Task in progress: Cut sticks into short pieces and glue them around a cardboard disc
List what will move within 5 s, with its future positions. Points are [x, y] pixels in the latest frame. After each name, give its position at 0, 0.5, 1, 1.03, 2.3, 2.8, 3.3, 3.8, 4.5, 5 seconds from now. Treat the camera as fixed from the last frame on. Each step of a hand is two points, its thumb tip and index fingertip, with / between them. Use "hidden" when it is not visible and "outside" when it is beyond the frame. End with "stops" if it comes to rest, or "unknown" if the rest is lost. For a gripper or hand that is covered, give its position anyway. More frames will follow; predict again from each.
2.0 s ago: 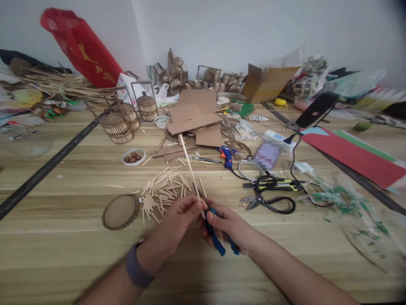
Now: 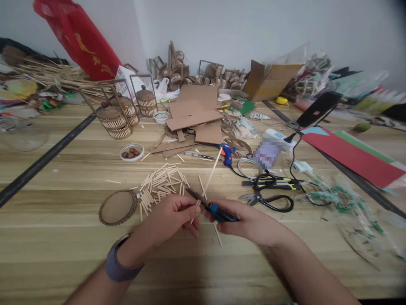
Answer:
blue-handled pliers: [212, 208] [211, 210] [211, 211] [211, 210] [208, 206] [208, 207] [210, 208] [225, 189] [214, 199] [211, 201]
long wooden stick: [207, 184] [208, 189] [208, 189] [208, 188] [204, 185] [206, 186] [207, 186] [195, 165] [222, 195] [224, 195]
short wooden stick: [195, 210] [194, 213] [194, 213] [194, 213] [192, 207] [193, 205] [194, 205] [184, 189] hidden hidden
left hand: [206, 210]/[203, 221] [205, 212]/[205, 222] [208, 214]/[205, 224] [208, 214]/[205, 224] [203, 205]/[196, 219] [201, 207]/[196, 220] [200, 208]/[195, 222] [188, 187]/[190, 199] [195, 207]/[193, 215] [192, 207]/[192, 213]
right hand: [218, 229]/[206, 221] [220, 232]/[205, 221] [220, 232]/[205, 222] [220, 232]/[206, 222] [213, 229]/[203, 218] [215, 228]/[204, 219] [216, 228]/[205, 220] [215, 198]/[213, 196] [211, 201]/[212, 202] [212, 205]/[213, 203]

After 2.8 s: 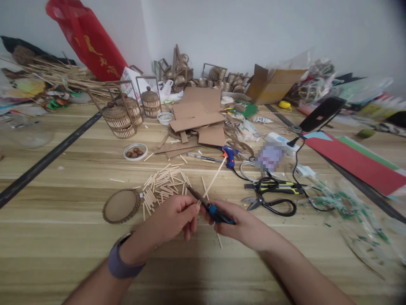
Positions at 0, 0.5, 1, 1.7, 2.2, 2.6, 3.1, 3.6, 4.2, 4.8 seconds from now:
blue-handled pliers: [211, 208] [213, 209] [228, 191] [216, 200] [213, 202] [227, 201] [218, 213] [215, 212] [208, 211] [209, 208]
long wooden stick: [209, 187] [211, 188] [199, 167] [224, 197] [227, 197] [219, 204] [218, 208] [217, 203] [206, 189] [205, 186]
short wooden stick: [197, 206] [197, 206] [187, 189] hidden hidden [203, 216] hidden hidden hidden hidden
left hand: [205, 208]/[199, 221] [204, 209]/[198, 223] [192, 188]/[193, 200] [197, 208]/[195, 217] [195, 208]/[194, 214] [205, 215]/[199, 229] [210, 205]/[206, 218] [215, 215]/[208, 229] [209, 207]/[212, 209] [209, 205]/[210, 211]
right hand: [217, 229]/[207, 220] [219, 230]/[208, 222] [219, 200]/[216, 197] [213, 203]/[215, 203] [214, 206]/[215, 205] [215, 204]/[217, 208] [212, 216]/[205, 211] [214, 217]/[203, 205] [200, 219]/[203, 194] [200, 218]/[203, 193]

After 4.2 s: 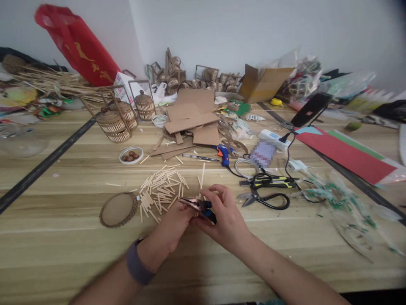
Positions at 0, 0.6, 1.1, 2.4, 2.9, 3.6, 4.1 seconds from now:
blue-handled pliers: [204, 209] [205, 206] [218, 204] [214, 211] [214, 211] [212, 205] [213, 196]
long wooden stick: [201, 188] [200, 185] [193, 178] [209, 194] [210, 194] [209, 174] [214, 192]
short wooden stick: hidden hidden [185, 196] [199, 207] [199, 207] [192, 197] hidden
left hand: [204, 205]/[208, 207] [204, 203]/[205, 209] [194, 191]/[192, 201] [205, 207]/[203, 221] [205, 209]/[204, 224] [196, 197]/[197, 210] [197, 205]/[198, 212]
right hand: [197, 218]/[199, 192] [196, 217]/[199, 192] [210, 210]/[210, 214] [205, 223]/[203, 223] [206, 226]/[203, 225] [205, 216]/[203, 213] [210, 200]/[207, 194]

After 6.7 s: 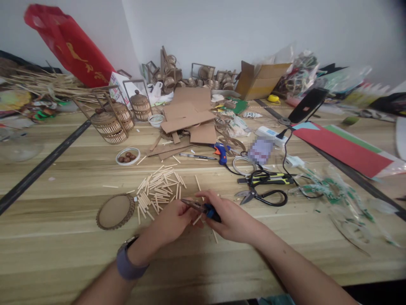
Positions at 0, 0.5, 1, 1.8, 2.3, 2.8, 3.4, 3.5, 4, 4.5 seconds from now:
blue-handled pliers: [207, 210] [210, 209] [203, 206] [206, 202] [213, 203] [211, 206] stops
long wooden stick: [206, 211] [203, 202] [196, 191] [194, 189] [193, 189] [201, 197] stops
short wooden stick: hidden hidden hidden hidden [185, 197] [193, 203] [194, 204] [194, 203] [193, 202] [193, 200]
left hand: [201, 207]/[198, 223] [207, 214]/[204, 226] [203, 201]/[201, 207] [199, 196]/[199, 205] [196, 196]/[194, 207] [202, 205]/[200, 217] [203, 205]/[200, 219] [204, 205]/[199, 219] [200, 202]/[191, 219] [200, 200]/[196, 216]
right hand: [207, 219]/[194, 197] [206, 215]/[194, 192] [194, 217]/[197, 187] [195, 216]/[195, 189] [203, 211]/[203, 212] [203, 216]/[196, 210] [201, 220]/[198, 214] [202, 220]/[199, 214] [203, 216]/[202, 215] [202, 217]/[199, 213]

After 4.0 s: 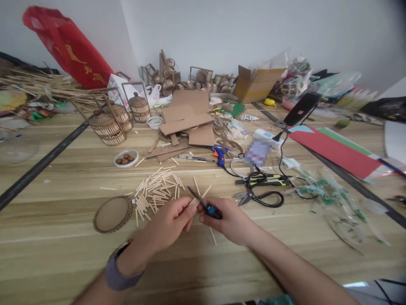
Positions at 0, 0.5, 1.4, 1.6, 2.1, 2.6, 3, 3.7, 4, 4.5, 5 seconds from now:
blue-handled pliers: [209, 208] [208, 207] [209, 210] [209, 206] [207, 198] [203, 202] [202, 203] [211, 204] [206, 204] [213, 211] [211, 203]
long wooden stick: [203, 197] [202, 197] [203, 198] [202, 195] [199, 202] hidden hidden [201, 211] [201, 209] [199, 221] [195, 214]
short wooden stick: [192, 203] [192, 202] [193, 204] [193, 201] hidden hidden hidden [195, 213] [195, 210] [191, 203] [192, 204]
left hand: [199, 204]/[190, 221] [199, 202]/[195, 217] [201, 201]/[200, 217] [199, 199]/[200, 215] [194, 208]/[198, 210] [185, 211]/[191, 213] [187, 212]/[190, 216] [196, 214]/[187, 227] [191, 211]/[194, 220] [199, 200]/[197, 213] [205, 203]/[200, 217]
right hand: [202, 218]/[200, 217] [200, 219]/[198, 215] [203, 220]/[205, 220] [201, 218]/[201, 216] [207, 202]/[203, 196] [204, 207]/[206, 205] [205, 209]/[205, 206] [204, 211]/[208, 212] [207, 211]/[207, 209] [205, 219]/[203, 219] [200, 211]/[201, 200]

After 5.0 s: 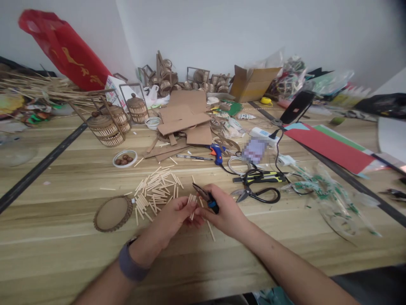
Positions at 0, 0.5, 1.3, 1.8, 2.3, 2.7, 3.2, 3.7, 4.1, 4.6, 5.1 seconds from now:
blue-handled pliers: [209, 200] [206, 206] [205, 197] [205, 196] [204, 203] [213, 196] [217, 191] [214, 194] [209, 200] [211, 202] [198, 208]
long wooden stick: [203, 208] [203, 208] [201, 199] [204, 211] [206, 209] [214, 214] [208, 202] [185, 176] [186, 177] [172, 166] [177, 167]
short wooden stick: [190, 202] [185, 194] [178, 184] [180, 187] [213, 222] [199, 205] [204, 212] [188, 203] [191, 202] [184, 195] [188, 199]
left hand: [202, 200]/[199, 214] [201, 200]/[197, 212] [175, 187]/[177, 183] [179, 190]/[182, 181] [211, 224]/[213, 220] [200, 207]/[203, 211] [209, 212]/[213, 223] [195, 194]/[196, 204] [198, 197]/[200, 207] [191, 193]/[192, 198] [196, 197]/[199, 204]
right hand: [198, 209]/[199, 197] [193, 217]/[191, 195] [213, 207]/[206, 196] [211, 203]/[208, 199] [213, 217]/[209, 207] [214, 206]/[212, 207] [208, 193]/[209, 195] [197, 204]/[200, 190] [197, 211]/[195, 193] [198, 204]/[201, 208] [199, 220]/[192, 216]

